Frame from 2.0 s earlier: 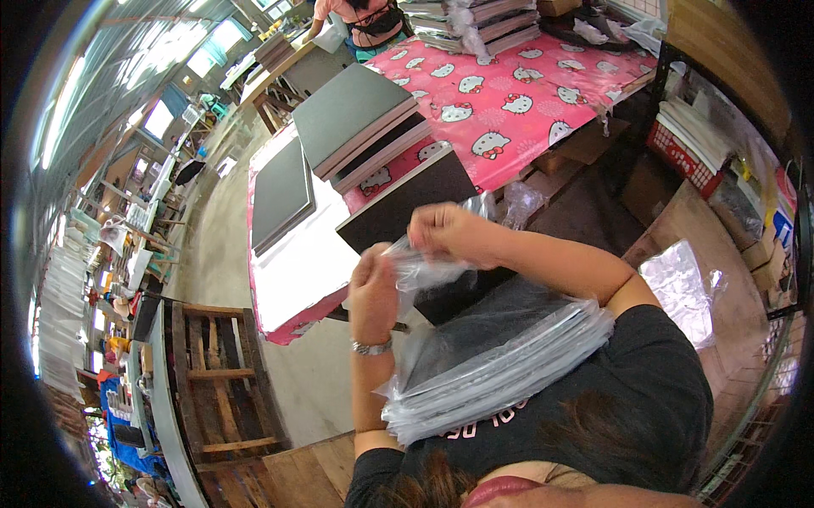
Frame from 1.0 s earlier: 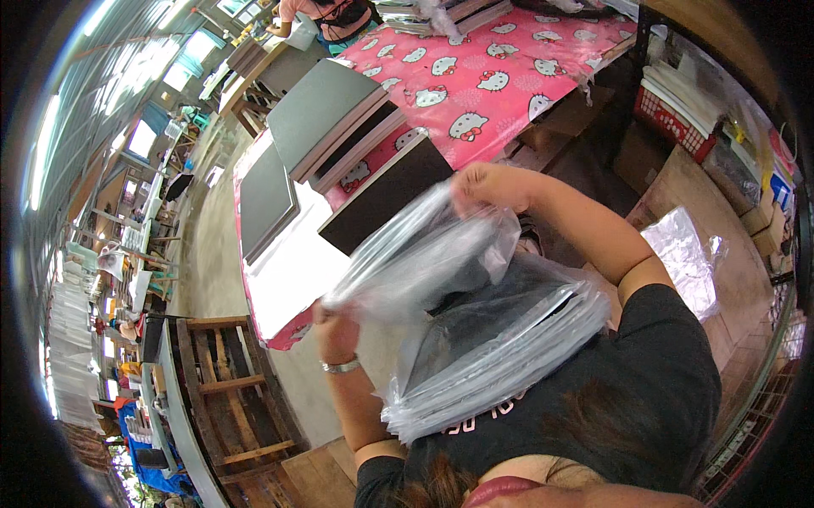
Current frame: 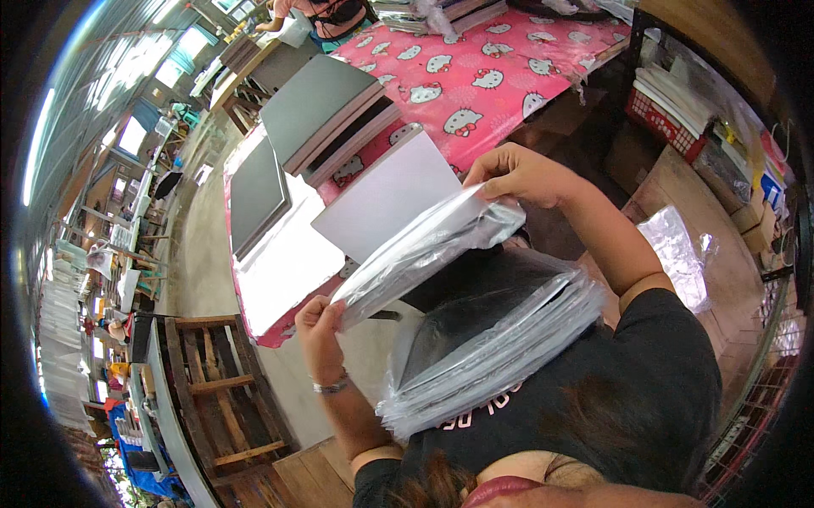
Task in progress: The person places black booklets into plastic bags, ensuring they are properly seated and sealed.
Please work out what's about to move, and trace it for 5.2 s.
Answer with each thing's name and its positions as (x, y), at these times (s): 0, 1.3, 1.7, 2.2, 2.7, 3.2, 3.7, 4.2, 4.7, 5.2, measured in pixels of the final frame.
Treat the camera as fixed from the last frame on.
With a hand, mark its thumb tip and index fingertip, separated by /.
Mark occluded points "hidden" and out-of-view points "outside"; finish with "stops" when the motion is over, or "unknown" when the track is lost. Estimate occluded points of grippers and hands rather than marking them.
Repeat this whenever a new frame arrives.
clear plastic bag: (426, 251) (472, 320) stops
black booklet with white back: (417, 248) (472, 323) stops
clear plastic bag: hidden hidden (259, 274) (408, 266) (419, 254) (421, 262) (419, 267) (422, 264) (421, 266) (426, 252)
left hand: (335, 302)/(338, 307) (311, 274)/(309, 272) (252, 282)/(248, 278) (377, 301)/(368, 307) (362, 251)/(348, 235) (374, 243)/(348, 221) (377, 247)/(340, 216) (369, 244)/(338, 220) (370, 252)/(349, 229) (369, 245)/(355, 233)
right hand: (486, 197)/(467, 191) (485, 239)/(477, 234) (415, 235)/(389, 210) (431, 216)/(431, 217) (436, 204)/(428, 179) (385, 226)/(388, 224) (375, 230)/(385, 232) (377, 223)/(385, 224) (376, 224)/(383, 226) (374, 191)/(379, 201)

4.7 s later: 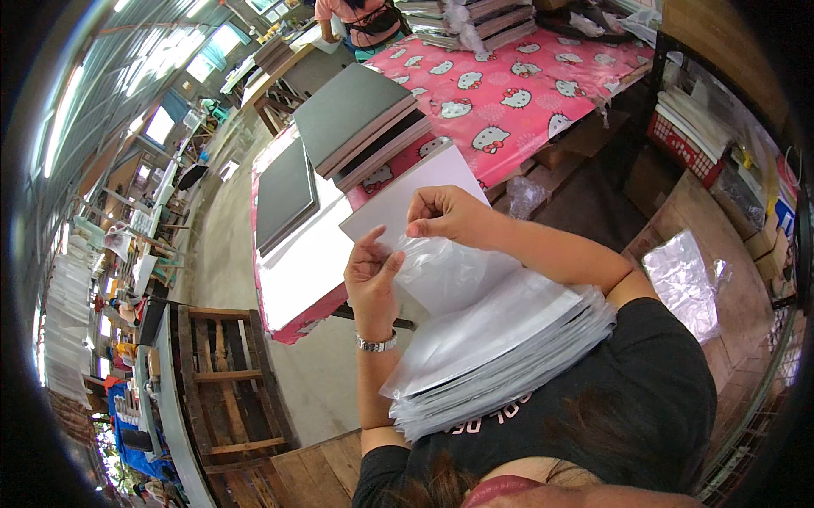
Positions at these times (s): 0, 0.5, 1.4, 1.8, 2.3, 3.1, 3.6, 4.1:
clear plastic bag: (449, 272) (455, 258) (429, 274) (441, 259) (433, 216) (474, 275) (460, 274) (493, 332)
black booklet with white back: (413, 206) (413, 206) (413, 206) (413, 206) (413, 206) (467, 266) (457, 262) (493, 328)
left hand: (401, 253)/(384, 230) (401, 247)/(389, 234) (350, 300)/(357, 291) (367, 309)/(370, 294) (343, 274)/(348, 266) (382, 315)/(387, 319) (372, 287)/(387, 292) (436, 356)/(436, 357)
right hand: (411, 227)/(417, 230) (412, 196)/(415, 206) (471, 211)/(474, 218) (472, 205)/(470, 215) (485, 171)/(470, 161) (541, 231)/(519, 218) (529, 237)/(511, 220) (531, 264)/(523, 261)

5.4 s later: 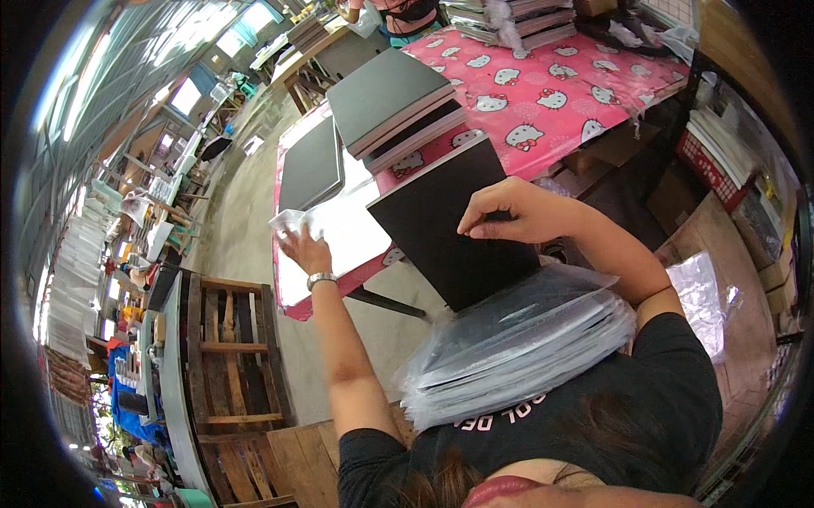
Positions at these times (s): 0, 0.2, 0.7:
clear plastic bag: (303, 226) (408, 230) (444, 269)
left hand: (320, 234)/(297, 219) (416, 254)/(420, 239) (378, 249)/(377, 244)
right hand: (480, 240)/(467, 230) (462, 263)/(424, 214) (513, 228)/(488, 191)

